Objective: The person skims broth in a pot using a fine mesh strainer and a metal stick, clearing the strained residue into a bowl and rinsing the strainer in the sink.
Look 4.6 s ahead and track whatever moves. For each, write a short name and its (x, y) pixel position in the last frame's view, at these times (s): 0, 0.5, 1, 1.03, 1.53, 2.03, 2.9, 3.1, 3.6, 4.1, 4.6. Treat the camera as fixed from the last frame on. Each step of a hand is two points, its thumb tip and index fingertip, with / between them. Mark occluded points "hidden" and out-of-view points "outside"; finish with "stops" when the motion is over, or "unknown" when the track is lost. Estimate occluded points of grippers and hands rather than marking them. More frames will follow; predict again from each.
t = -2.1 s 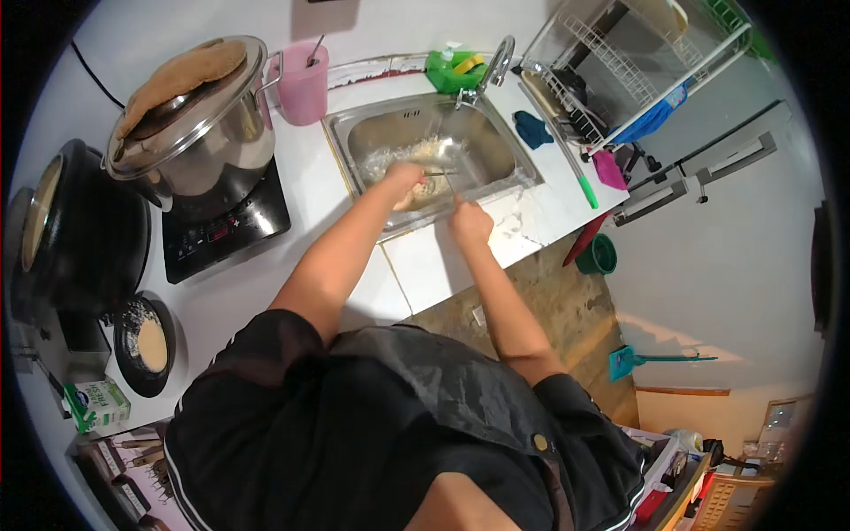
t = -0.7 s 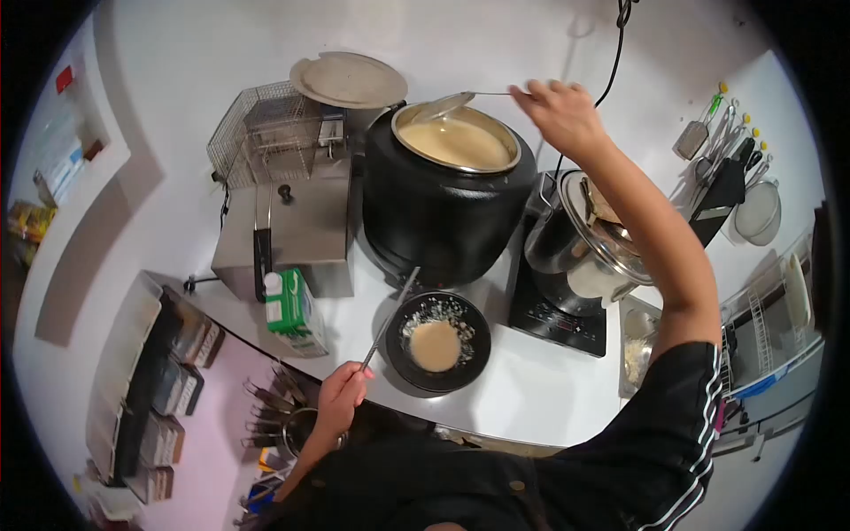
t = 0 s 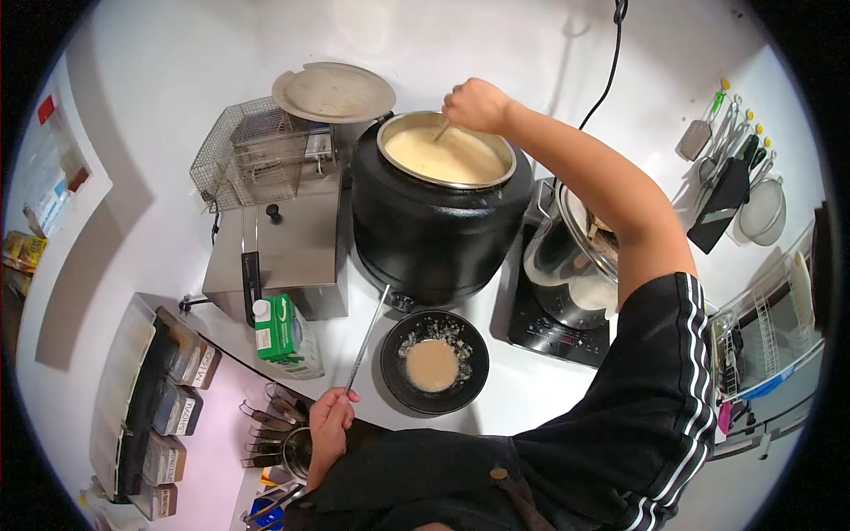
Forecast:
fine mesh strainer: (441, 133) (430, 140) (457, 144) (460, 145) (475, 164) (479, 159) (432, 154) (432, 153) (431, 149) (441, 147) (453, 150)
thin metal stick: (368, 339) (369, 336) (374, 334) (375, 334) (372, 338) (364, 339) (378, 341) (382, 342) (381, 344) (338, 271) (398, 162)
right hand: (457, 117)/(464, 117) (442, 132)/(439, 130) (466, 138)/(455, 134) (469, 139)/(457, 133) (473, 147)/(477, 145) (491, 135)/(496, 135) (530, 147)/(531, 153) (531, 145)/(529, 153) (532, 143)/(531, 151) (546, 141)/(546, 150) (558, 143)/(559, 151)

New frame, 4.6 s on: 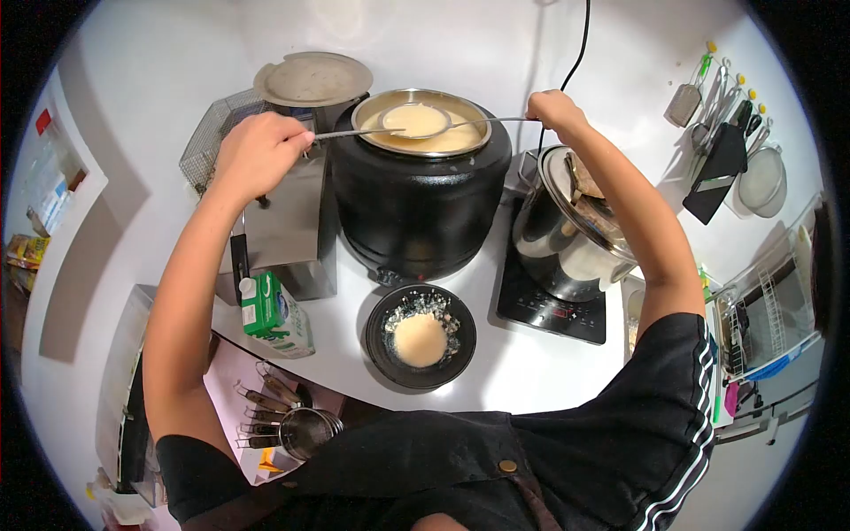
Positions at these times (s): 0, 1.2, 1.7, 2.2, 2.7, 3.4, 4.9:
thin metal stick: (359, 133) (388, 116) (381, 116) (367, 117) (376, 122) (395, 115) (381, 122)
left hand: (305, 135)/(296, 142) (354, 112)/(346, 116) (347, 114)/(338, 117) (335, 117)/(326, 125) (343, 123)/(334, 133) (361, 111)/(353, 116) (345, 123)/(335, 131)

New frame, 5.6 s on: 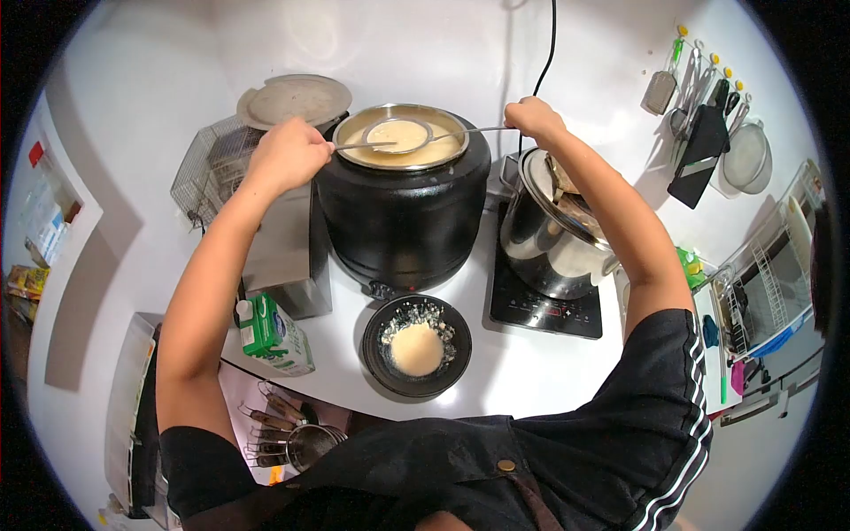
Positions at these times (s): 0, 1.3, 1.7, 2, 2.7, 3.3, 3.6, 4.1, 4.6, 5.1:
thin metal stick: (364, 145) (363, 136) (365, 143) (367, 141) (372, 136) (369, 133) (378, 135) (365, 136) stops
left hand: (328, 147)/(318, 157) (331, 136)/(321, 145) (326, 142)/(315, 150) (330, 142)/(320, 150) (335, 137)/(329, 142) (338, 134)/(331, 138) (340, 136)/(333, 140) (333, 136)/(321, 145) (324, 138)/(315, 146) (332, 144)/(323, 152)

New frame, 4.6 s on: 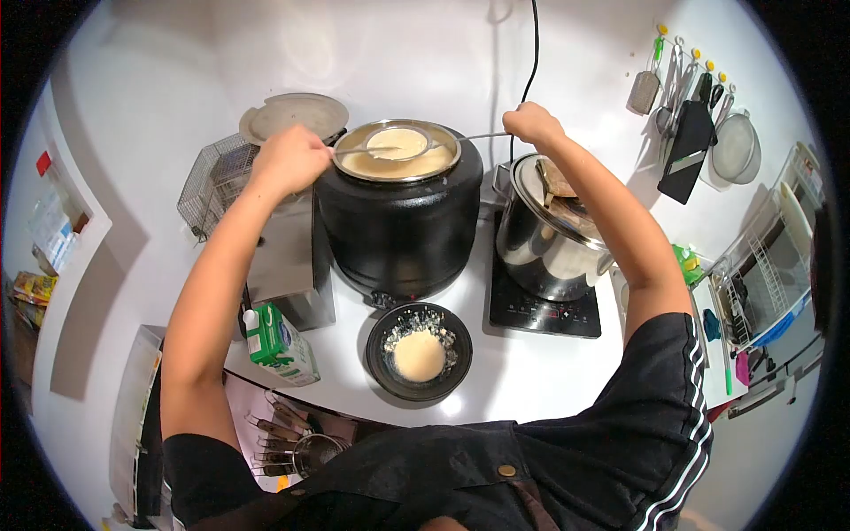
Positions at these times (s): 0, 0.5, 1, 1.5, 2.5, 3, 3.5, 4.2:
left hand: (324, 153)/(316, 161) (333, 158)/(324, 166) (336, 153)/(328, 158) (344, 147)/(336, 153) (322, 156)/(312, 163) (338, 140)/(324, 149) (334, 145)/(321, 153) (323, 155)/(314, 166)

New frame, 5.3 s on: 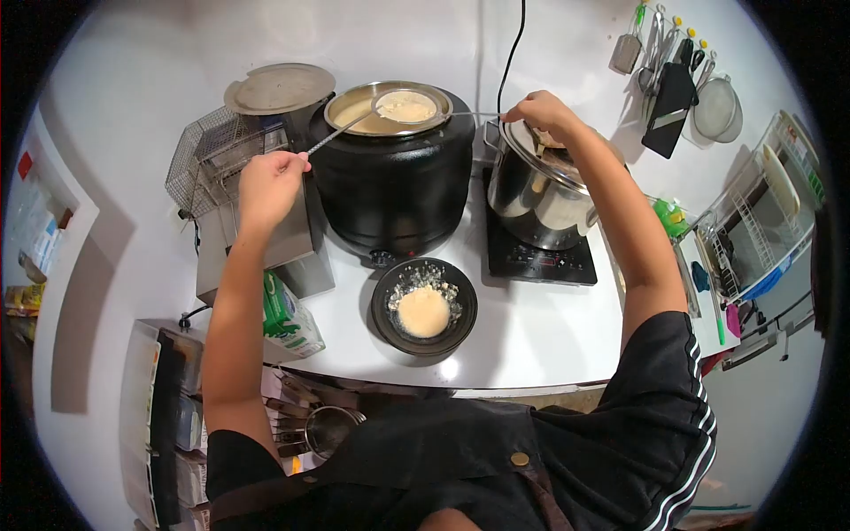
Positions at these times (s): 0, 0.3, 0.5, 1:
fine mesh strainer: (414, 108) (418, 108) (417, 101) (442, 297)
thin metal stick: (341, 130) (343, 126) (346, 147) (376, 314)
left hand: (305, 154)/(302, 166) (301, 156)/(301, 166) (291, 190)/(294, 198) (338, 346)/(343, 350)
right hand: (507, 115)/(522, 122) (507, 121)/(528, 120) (526, 133)/(545, 131) (528, 320)/(545, 308)

